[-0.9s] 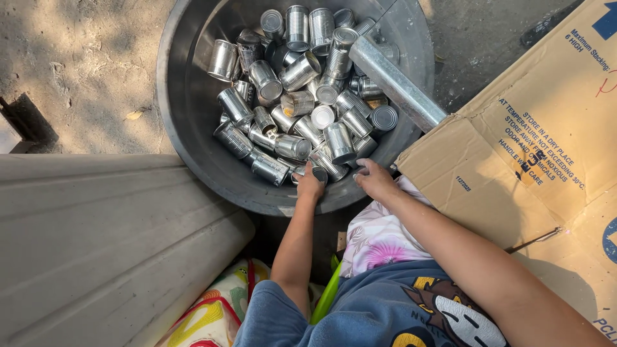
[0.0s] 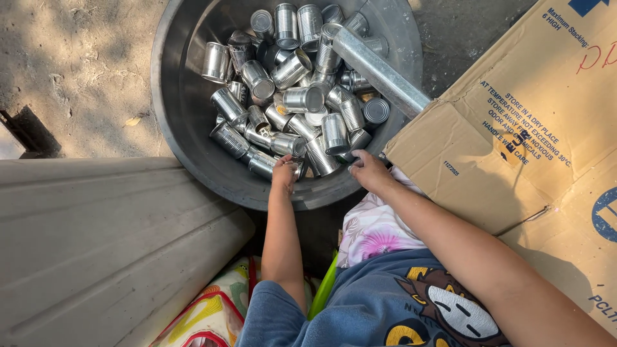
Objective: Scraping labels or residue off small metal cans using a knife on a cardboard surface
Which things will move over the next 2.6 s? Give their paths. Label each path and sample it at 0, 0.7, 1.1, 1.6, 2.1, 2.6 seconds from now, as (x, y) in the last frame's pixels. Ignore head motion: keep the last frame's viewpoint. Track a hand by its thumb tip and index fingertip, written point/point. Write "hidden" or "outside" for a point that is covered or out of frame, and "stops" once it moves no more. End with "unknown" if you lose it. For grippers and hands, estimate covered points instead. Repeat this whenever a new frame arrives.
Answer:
ribbed silver tin can: (303, 99) (296, 124) (298, 120) (335, 122) (292, 149) (292, 149)
silver tin can with label residue: (263, 166) (263, 166) (263, 166) (263, 166) (267, 161) (286, 143)
left hand: (296, 168)/(290, 156) (312, 119)/(291, 135) (282, 131)/(302, 122) (311, 146)/(299, 136) (285, 163)/(262, 177) (266, 103)/(264, 97)
right hand: (351, 171)/(352, 155) (353, 170)/(352, 155) (349, 165)/(349, 148) (350, 157)/(359, 139) (352, 172)/(356, 151) (358, 185)/(359, 162)

